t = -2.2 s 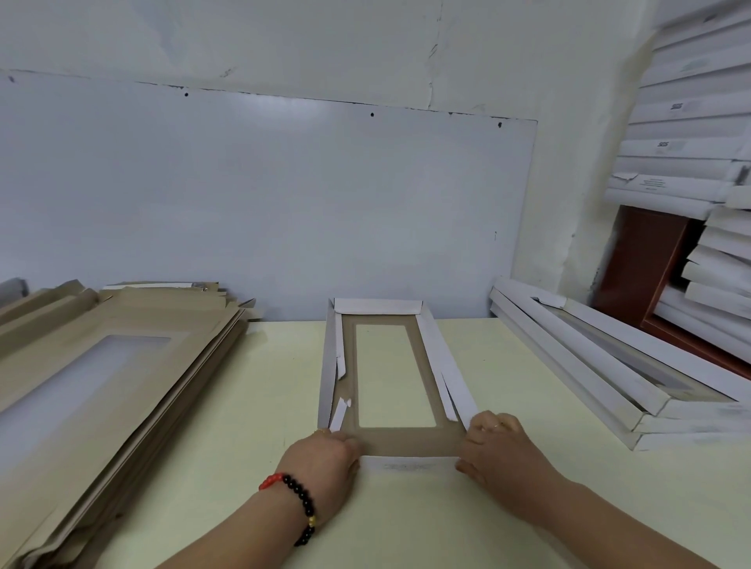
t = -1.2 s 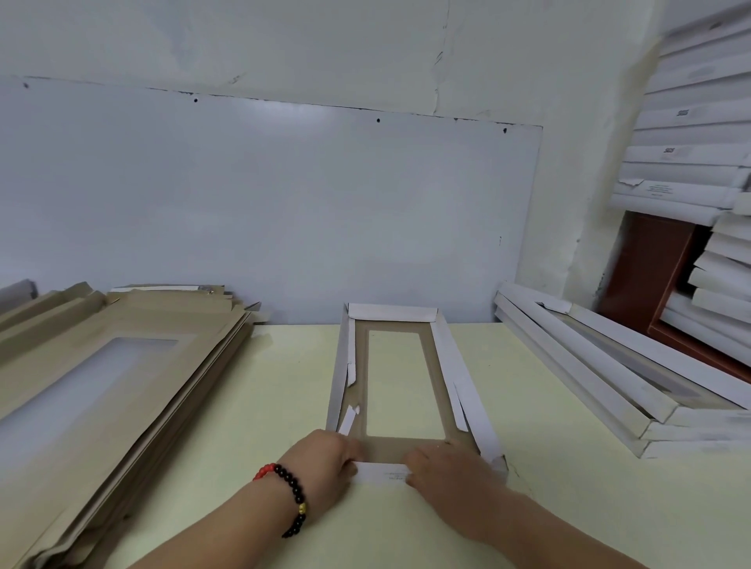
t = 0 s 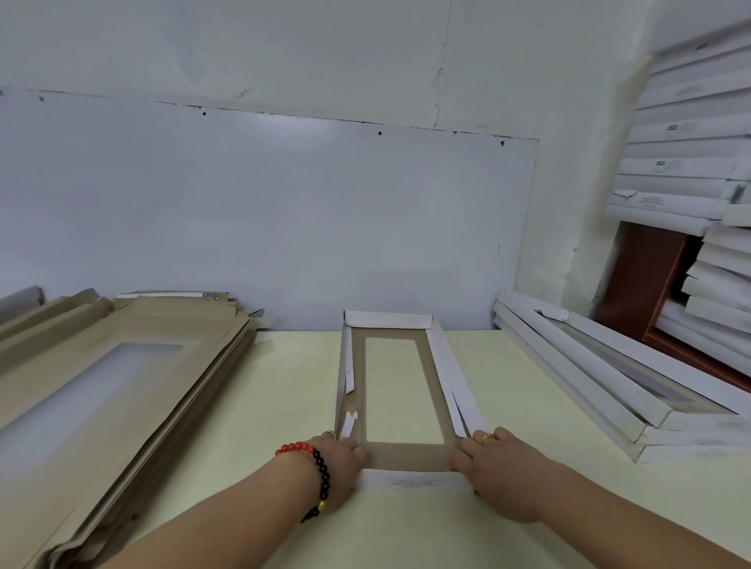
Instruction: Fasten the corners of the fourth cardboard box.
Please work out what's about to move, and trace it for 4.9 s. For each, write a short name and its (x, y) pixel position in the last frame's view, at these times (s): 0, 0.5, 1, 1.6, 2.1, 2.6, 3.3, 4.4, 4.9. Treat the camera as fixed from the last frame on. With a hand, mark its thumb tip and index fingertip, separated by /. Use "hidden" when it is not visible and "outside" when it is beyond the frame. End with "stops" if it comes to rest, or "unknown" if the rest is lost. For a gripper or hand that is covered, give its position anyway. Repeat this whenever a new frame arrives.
white folded cardboard box with window: (399, 391) (399, 391) (411, 401) (404, 399) (411, 405) (430, 423) (406, 420) (402, 402) (396, 397)
left hand: (333, 477)/(353, 448) (328, 476)/(347, 451) (331, 463)/(351, 437) (371, 510)/(372, 492) (360, 511)/(364, 493) (340, 461)/(360, 453) (339, 453)/(363, 426) (397, 506)/(398, 492) (334, 483)/(353, 472)
right hand: (476, 462)/(456, 448) (475, 468)/(451, 458) outside/(419, 532) (397, 547)/(404, 530) (429, 487)/(411, 459) (391, 499)/(393, 479) outside/(507, 534) (457, 559)/(449, 530) (509, 472)/(510, 484)

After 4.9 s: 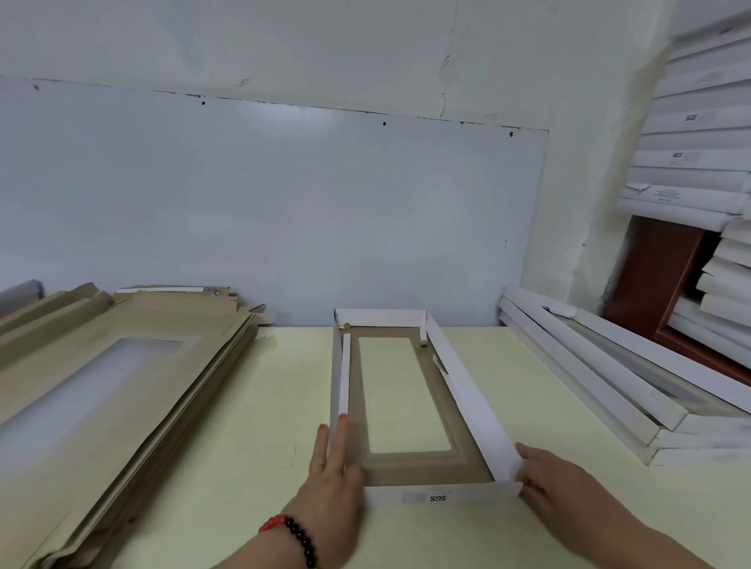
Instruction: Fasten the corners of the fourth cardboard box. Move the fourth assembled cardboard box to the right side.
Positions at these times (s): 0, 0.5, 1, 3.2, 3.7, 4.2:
white folded cardboard box with window: (400, 395) (403, 394) (403, 401) (651, 351) stops
left hand: (337, 485)/(357, 474) (337, 486)/(356, 455) (349, 438)/(351, 466) unknown
right hand: (518, 475)/(518, 488) (484, 482)/(494, 490) (505, 503)/(516, 507) unknown

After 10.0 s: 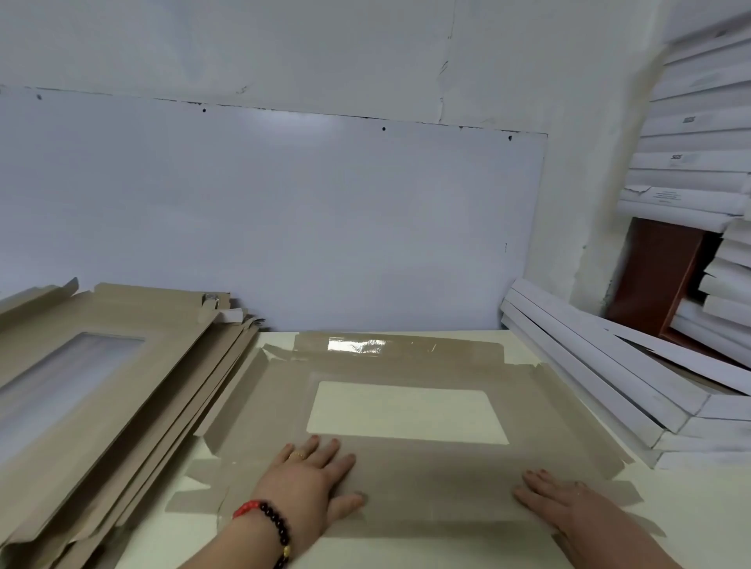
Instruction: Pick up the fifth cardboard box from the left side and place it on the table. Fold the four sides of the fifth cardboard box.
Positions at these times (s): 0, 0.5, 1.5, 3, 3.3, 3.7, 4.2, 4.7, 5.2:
brown cardboard box blank with window: (405, 412) (402, 400) (399, 400) (410, 437) (410, 437) (409, 440) (413, 451) (410, 479) (408, 485)
left hand: (361, 491)/(353, 444) (369, 465)/(357, 432) (301, 449)/(279, 412) (388, 443)/(395, 401) (366, 452)/(353, 413) (265, 423)/(247, 395) (215, 441)/(213, 414) (337, 411)/(344, 393) (352, 429)/(333, 393)
right hand: (529, 526)/(510, 508) (410, 446)/(408, 427) (522, 449)/(522, 414) (376, 435)/(361, 400) (412, 456)/(406, 419) (523, 429)/(522, 402) (590, 444)/(603, 434) (434, 432)/(405, 404) (437, 413)/(430, 390)

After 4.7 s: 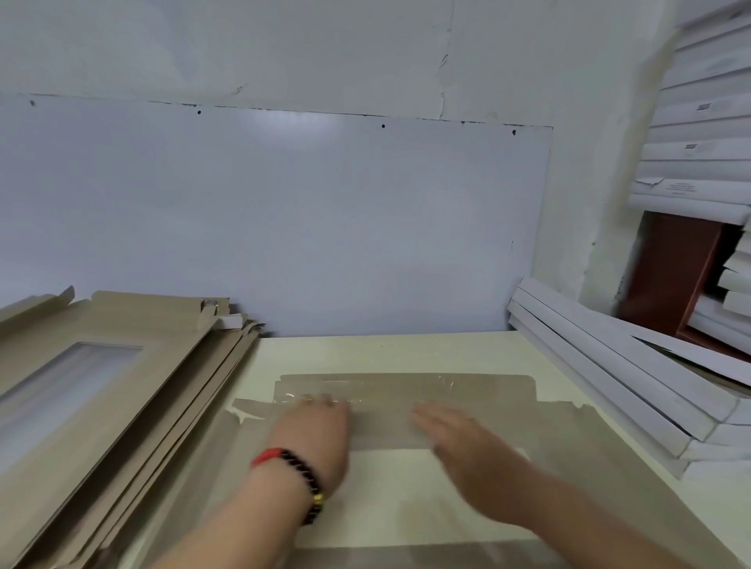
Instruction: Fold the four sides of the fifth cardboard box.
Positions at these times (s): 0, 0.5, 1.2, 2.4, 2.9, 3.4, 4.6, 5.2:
brown cardboard box blank with window: (417, 493) (415, 497) (416, 490) (424, 484) (427, 494) hidden (400, 423) (403, 420)
left hand: (338, 421)/(345, 402) (355, 439)/(336, 400) (278, 385)/(286, 362) (282, 390)/(269, 358) unknown
right hand: (441, 443)/(410, 413) (444, 421)/(436, 396) (531, 408)/(518, 399) (554, 402)/(539, 364) unknown

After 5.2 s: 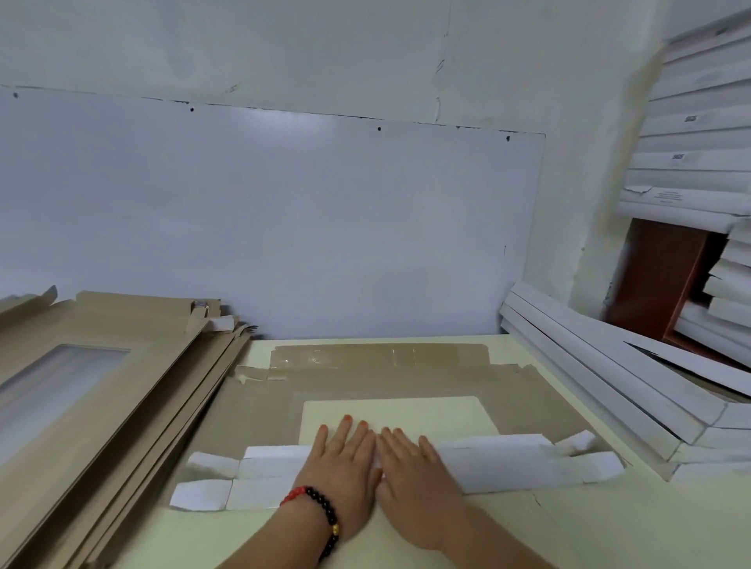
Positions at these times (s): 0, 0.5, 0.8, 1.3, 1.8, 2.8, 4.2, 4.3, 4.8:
left hand: (377, 462)/(373, 422) (306, 475)/(299, 428) (284, 489)/(271, 424) (282, 508)/(281, 460) (366, 509)/(366, 509) (321, 477)/(303, 484) (296, 543)/(292, 551) outside/(314, 556) (372, 506)/(376, 495)
right hand: (378, 470)/(376, 425) (485, 457)/(479, 419) (528, 455)/(537, 417) (527, 463)/(522, 431) (449, 509)/(435, 493) (445, 490)/(465, 475) (504, 519)/(486, 509) (490, 522)/(487, 531) (410, 550)/(413, 536)

